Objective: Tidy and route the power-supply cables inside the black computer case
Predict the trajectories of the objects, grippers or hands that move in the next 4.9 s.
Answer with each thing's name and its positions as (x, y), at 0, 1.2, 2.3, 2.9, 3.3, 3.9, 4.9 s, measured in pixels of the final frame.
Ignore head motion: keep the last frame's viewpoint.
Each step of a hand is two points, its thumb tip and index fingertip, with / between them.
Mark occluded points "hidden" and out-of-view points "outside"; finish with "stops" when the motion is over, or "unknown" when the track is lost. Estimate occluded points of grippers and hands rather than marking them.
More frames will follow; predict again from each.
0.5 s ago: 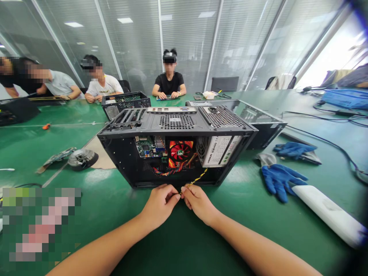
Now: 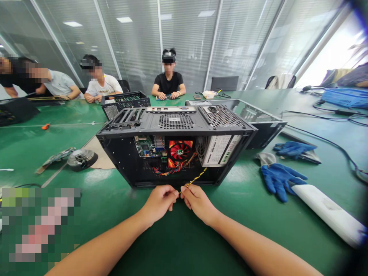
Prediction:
left hand: (179, 193)/(179, 199) (179, 196)/(178, 199) (179, 194)/(178, 199) (178, 195)/(177, 201) (179, 194)/(177, 198) (176, 195)/(177, 202) (175, 196)/(179, 185)

